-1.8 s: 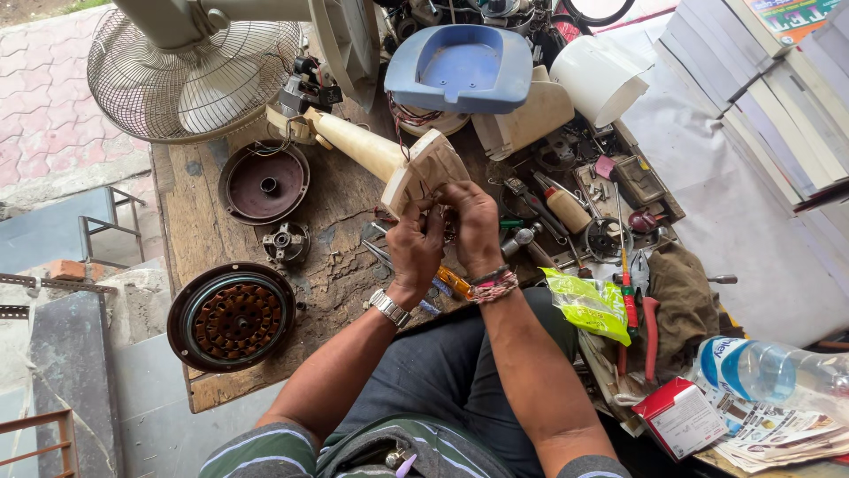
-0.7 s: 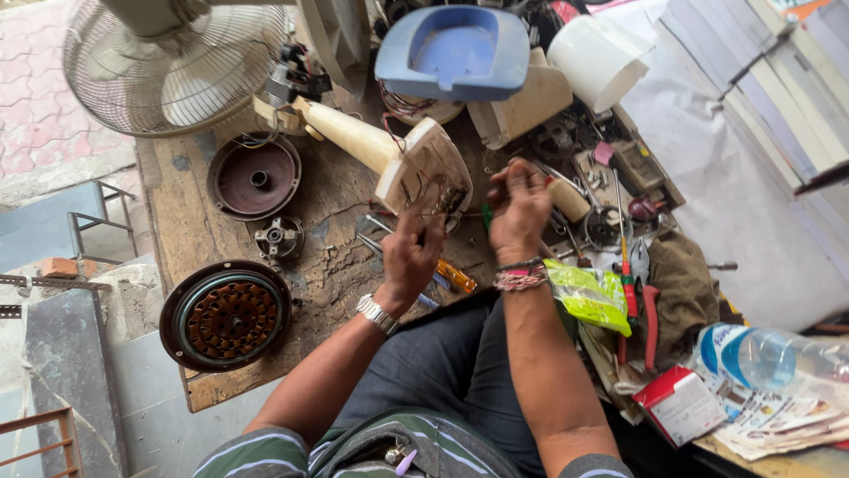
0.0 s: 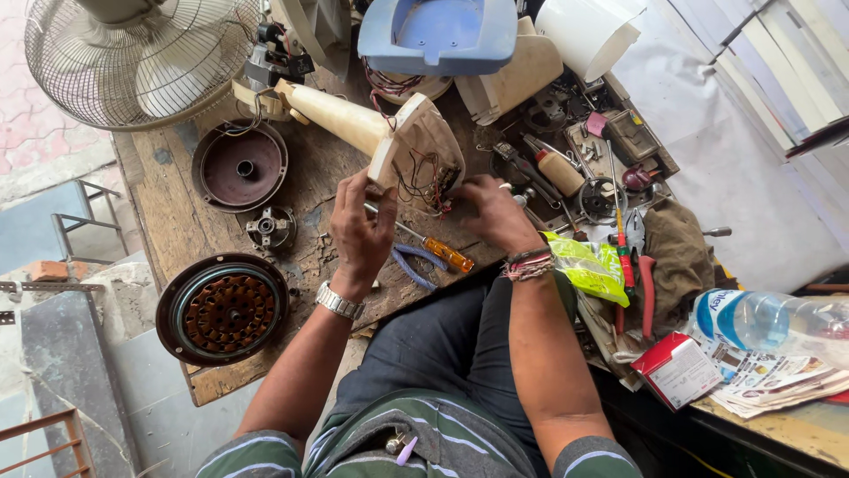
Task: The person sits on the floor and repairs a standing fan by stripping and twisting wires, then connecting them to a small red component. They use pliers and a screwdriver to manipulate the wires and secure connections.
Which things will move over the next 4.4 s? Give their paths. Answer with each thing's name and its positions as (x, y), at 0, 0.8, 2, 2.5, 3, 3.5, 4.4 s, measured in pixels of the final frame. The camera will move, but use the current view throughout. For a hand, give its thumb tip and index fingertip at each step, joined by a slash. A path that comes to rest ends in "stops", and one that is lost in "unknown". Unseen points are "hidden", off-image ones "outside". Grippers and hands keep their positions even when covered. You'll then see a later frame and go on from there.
small red component with wires: (446, 206) (483, 169) (436, 205) (431, 203) (422, 208) (359, 197) (363, 197)
left hand: (394, 189)/(374, 169) (433, 248)/(417, 224) (427, 217)/(426, 221) (428, 225)/(432, 214) (421, 223)/(421, 217) (353, 209)/(355, 201) (361, 211)/(362, 200)
right hand: (464, 226)/(451, 192) (495, 171)/(482, 180) (472, 202)/(471, 193) (446, 242)/(441, 228) (452, 239)/(443, 231) (482, 196)/(488, 196) (452, 178)/(437, 176)

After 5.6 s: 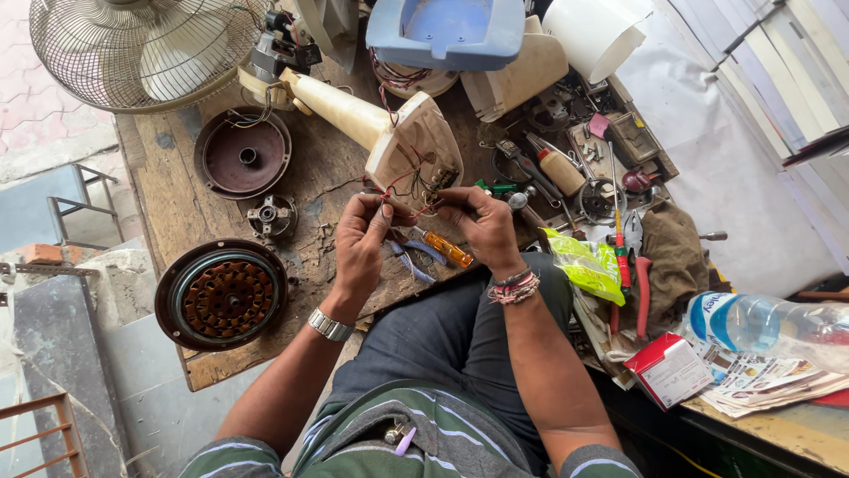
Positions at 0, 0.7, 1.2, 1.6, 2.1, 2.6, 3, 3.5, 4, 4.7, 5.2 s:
small red component with wires: (387, 197) (432, 216) (438, 216) (441, 212) (434, 219) (441, 216) (446, 211) (456, 213) (456, 204) (453, 209) (459, 201)
left hand: (386, 208)/(392, 207) (427, 227)/(424, 220) (434, 232)/(436, 223) (435, 227)/(438, 220) (426, 221)/(433, 209) (432, 219)/(439, 207) (442, 217)/(449, 205) (444, 221)/(457, 192) (444, 210)/(444, 201) (451, 212)/(450, 207) (452, 210)/(452, 202)
right hand: (444, 213)/(442, 196) (434, 240)/(432, 228) (445, 226)/(441, 224) (446, 225)/(443, 219) (440, 237)/(437, 233) (451, 223)/(451, 222) (449, 223)/(446, 218) (456, 223)/(447, 212) (459, 216)/(462, 194) (457, 220)/(457, 204) (460, 208)/(464, 199)

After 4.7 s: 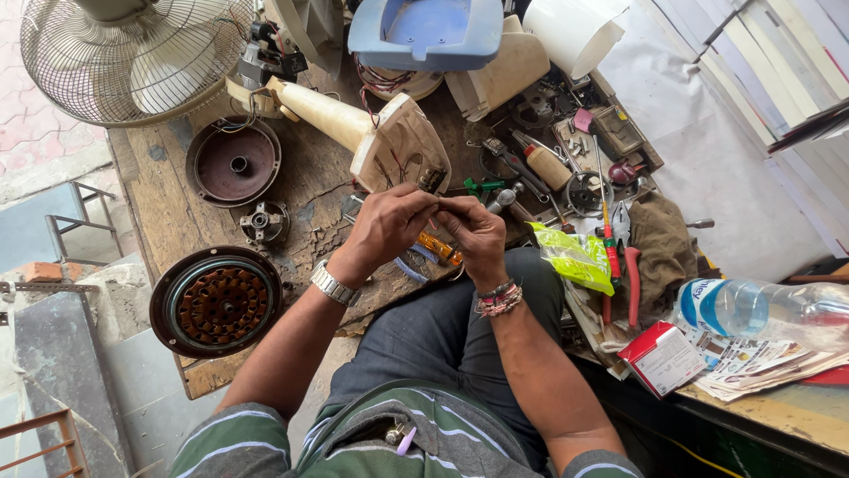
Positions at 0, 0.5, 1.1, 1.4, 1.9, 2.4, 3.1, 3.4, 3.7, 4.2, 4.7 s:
small red component with wires: (436, 206) (442, 198) (440, 188) (446, 196) (445, 196) (444, 198) (444, 196) (447, 200) (439, 197) (453, 190) (448, 193)
left hand: (435, 209)/(434, 204) (435, 206)/(435, 199) (430, 194)/(432, 183) (440, 205)/(443, 190) (438, 204)/(439, 189) (438, 206)/(441, 194) (439, 202)/(440, 189) (439, 208)/(444, 195) (440, 202)/(431, 193) (440, 193)/(441, 185) (443, 197)/(443, 190)
right hand: (442, 217)/(441, 201) (444, 206)/(448, 196) (446, 198)/(449, 187) (450, 197)/(452, 194) (450, 203)/(451, 189) (443, 205)/(442, 194) (444, 205)/(448, 197) (442, 207)/(441, 198) (444, 210)/(442, 194) (461, 198)/(463, 178) (453, 202)/(452, 185)

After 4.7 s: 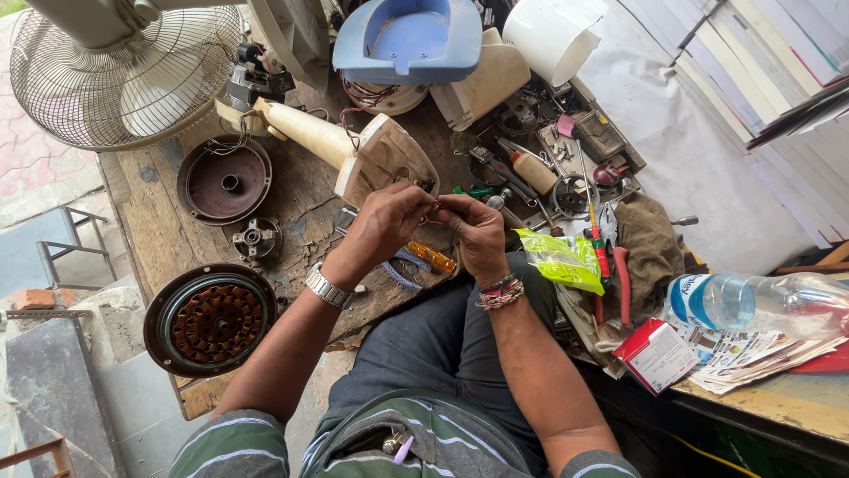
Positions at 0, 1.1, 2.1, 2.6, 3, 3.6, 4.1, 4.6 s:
left hand: (430, 209)/(430, 202) (427, 218)/(428, 204) (424, 231)/(424, 221) (413, 216)/(414, 206) (411, 208)/(421, 206) (420, 209)/(417, 202) (420, 210)/(425, 203) (419, 182)/(409, 183)
right hand: (441, 213)/(439, 196) (441, 214)/(447, 192) (433, 222)/(433, 214) (426, 202)/(425, 200) (427, 207)/(424, 192) (431, 197)/(436, 198) (434, 208)/(428, 202) (435, 172)/(426, 170)

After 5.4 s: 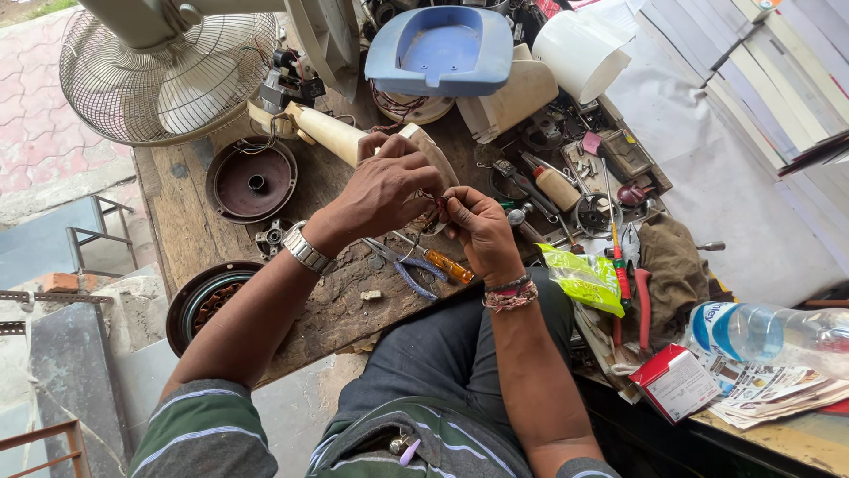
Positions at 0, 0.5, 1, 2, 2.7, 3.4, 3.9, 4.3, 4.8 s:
left hand: (431, 205)/(433, 194) (430, 209)/(432, 200) (433, 208)/(426, 203) (433, 203)/(440, 190) (435, 192)/(423, 190) (435, 190)/(426, 189) (434, 188)/(429, 179) (433, 191)/(434, 179) (437, 201)/(438, 187)
right hand: (455, 200)/(444, 198) (436, 212)/(432, 194) (447, 199)/(437, 200) (454, 204)/(446, 195) (446, 206)/(443, 194) (449, 207)/(445, 197) (434, 207)/(444, 197) (438, 201)/(446, 189) (444, 205)/(443, 194)

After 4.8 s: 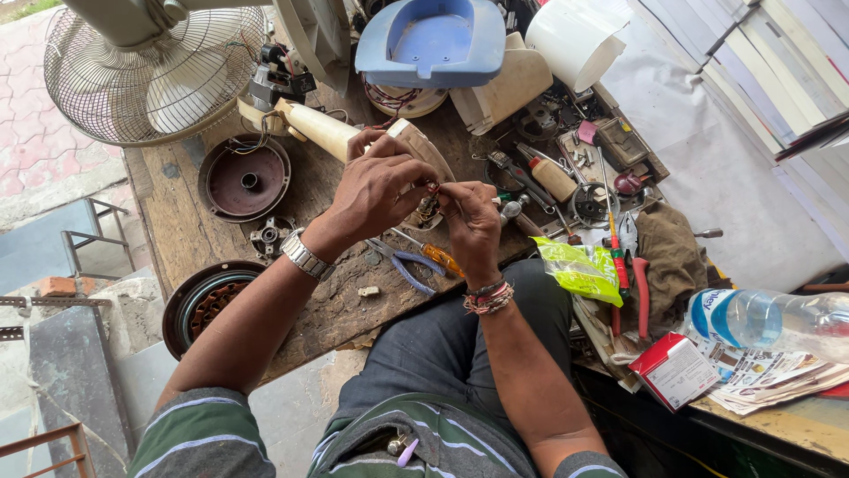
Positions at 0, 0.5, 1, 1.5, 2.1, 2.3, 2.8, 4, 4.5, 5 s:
small red component with wires: (432, 187) (429, 192) (428, 192) (441, 195) (445, 196) (437, 191) (435, 197) (436, 180) (442, 152) (443, 178)
left hand: (431, 194)/(432, 181) (432, 189)/(429, 182) (429, 190)/(426, 182) (423, 195)/(425, 187) (432, 194)/(428, 189) (428, 193)/(422, 192) (432, 199)/(431, 188) (431, 172)/(437, 172) (444, 173)/(436, 160) (441, 186)/(437, 185)
right hand: (438, 199)/(437, 188) (431, 204)/(441, 180) (433, 201)/(431, 190) (459, 191)/(449, 182) (471, 196)/(459, 192) (446, 211)/(440, 200) (435, 204)/(436, 191) (442, 194)/(445, 175) (451, 158)/(449, 149) (449, 174)/(449, 163)

